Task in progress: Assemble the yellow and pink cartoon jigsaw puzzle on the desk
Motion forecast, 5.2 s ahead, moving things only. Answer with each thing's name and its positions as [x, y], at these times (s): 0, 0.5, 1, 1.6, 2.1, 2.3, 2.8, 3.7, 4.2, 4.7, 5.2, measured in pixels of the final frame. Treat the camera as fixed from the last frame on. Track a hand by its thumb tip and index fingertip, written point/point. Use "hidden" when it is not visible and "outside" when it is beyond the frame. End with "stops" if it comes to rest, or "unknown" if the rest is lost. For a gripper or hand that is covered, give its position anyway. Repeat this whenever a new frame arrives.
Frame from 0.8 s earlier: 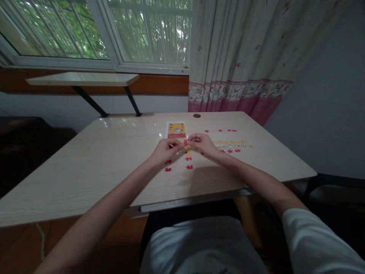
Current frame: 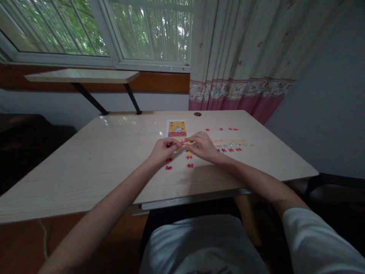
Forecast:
pink edge puzzle piece: [182, 143] [184, 142] [185, 142] [184, 145] [176, 153] [170, 162] stops
left hand: [181, 146]/[180, 148] [183, 146]/[181, 147] [183, 146]/[183, 142] [182, 148]/[183, 146] [164, 153]/[166, 147] [165, 158]/[167, 153] [166, 159]/[167, 153] [168, 161]/[168, 154] [168, 162]/[168, 154] [170, 163]/[170, 153] [166, 161]/[166, 151]
right hand: [185, 146]/[184, 142] [187, 145]/[187, 142] [187, 146]/[187, 143] [187, 148]/[187, 145] [176, 156]/[178, 153] [170, 165]/[172, 162] [169, 167]/[172, 162] [170, 165]/[169, 164] [170, 172]/[170, 169] [171, 173]/[172, 170] [169, 170]/[170, 168]

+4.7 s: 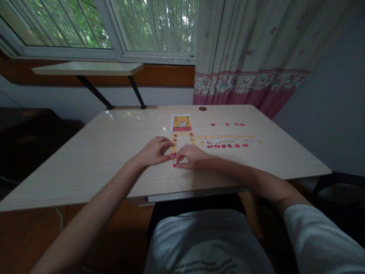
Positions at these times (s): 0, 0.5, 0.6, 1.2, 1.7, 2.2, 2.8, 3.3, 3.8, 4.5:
right hand: [176, 167]/[177, 165] [174, 164]/[175, 162] [173, 164]/[175, 162] [173, 163]/[176, 159] [179, 167]/[174, 162] [179, 167]/[174, 163] [196, 152]/[194, 141] [194, 162]/[192, 145] stops

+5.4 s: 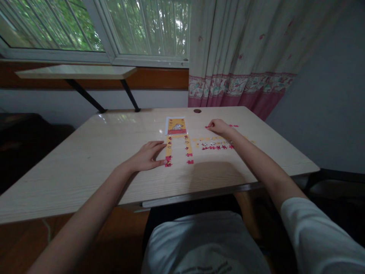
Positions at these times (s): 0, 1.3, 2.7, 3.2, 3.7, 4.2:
pink edge puzzle piece: [207, 126] [194, 148] [190, 158] stops
left hand: [167, 162]/[165, 145] [184, 170]/[182, 158] [190, 179]/[189, 163] [190, 179]/[189, 164] [190, 179]/[189, 163] [193, 188]/[193, 169]
right hand: [208, 129]/[209, 128] [192, 149]/[191, 145] [189, 156]/[188, 154] [189, 155]/[189, 153] [189, 155]/[188, 152] [190, 152]/[187, 149]

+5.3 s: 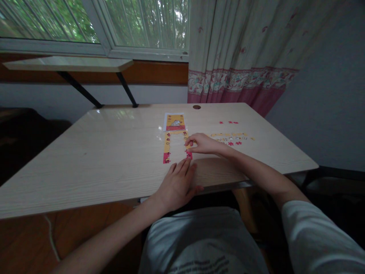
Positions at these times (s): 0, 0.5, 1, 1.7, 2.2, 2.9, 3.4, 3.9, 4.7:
left hand: [201, 187]/[196, 166] [179, 160]/[180, 151] [166, 155]/[170, 138] [167, 155]/[167, 137] stops
right hand: [189, 151]/[186, 147] [192, 147]/[189, 144] [188, 156]/[187, 145] [186, 146]/[184, 134] [186, 147]/[184, 134] [185, 157]/[183, 137] [185, 158]/[181, 137] [218, 121]/[217, 120] [221, 126]/[222, 126]

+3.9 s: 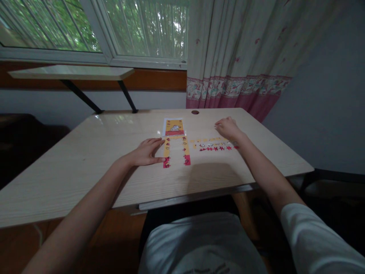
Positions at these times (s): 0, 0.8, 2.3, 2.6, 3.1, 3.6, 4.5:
pink puzzle piece: [219, 128] [219, 129] [216, 131] [207, 131] stops
pink puzzle piece: hidden hidden [221, 131] [211, 131] [210, 131] [210, 132] hidden
right hand: [216, 126]/[215, 125] [219, 130]/[220, 130] [222, 133]/[219, 132] [213, 133]/[209, 133] [211, 132]/[210, 131] [211, 134]/[211, 133] [204, 132]/[207, 128]

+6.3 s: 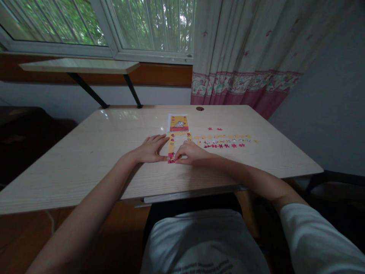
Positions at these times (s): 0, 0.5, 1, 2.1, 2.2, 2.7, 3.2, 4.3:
pink puzzle piece: [220, 129] [220, 129] [220, 129] hidden hidden [219, 129] [219, 129] [183, 157]
right hand: [175, 162]/[175, 163] [176, 162]/[176, 163] [175, 162]/[174, 162] [212, 130]/[211, 130] [215, 128]/[213, 128] [221, 130]/[221, 130] [221, 132]/[220, 130] [183, 159]/[182, 158]

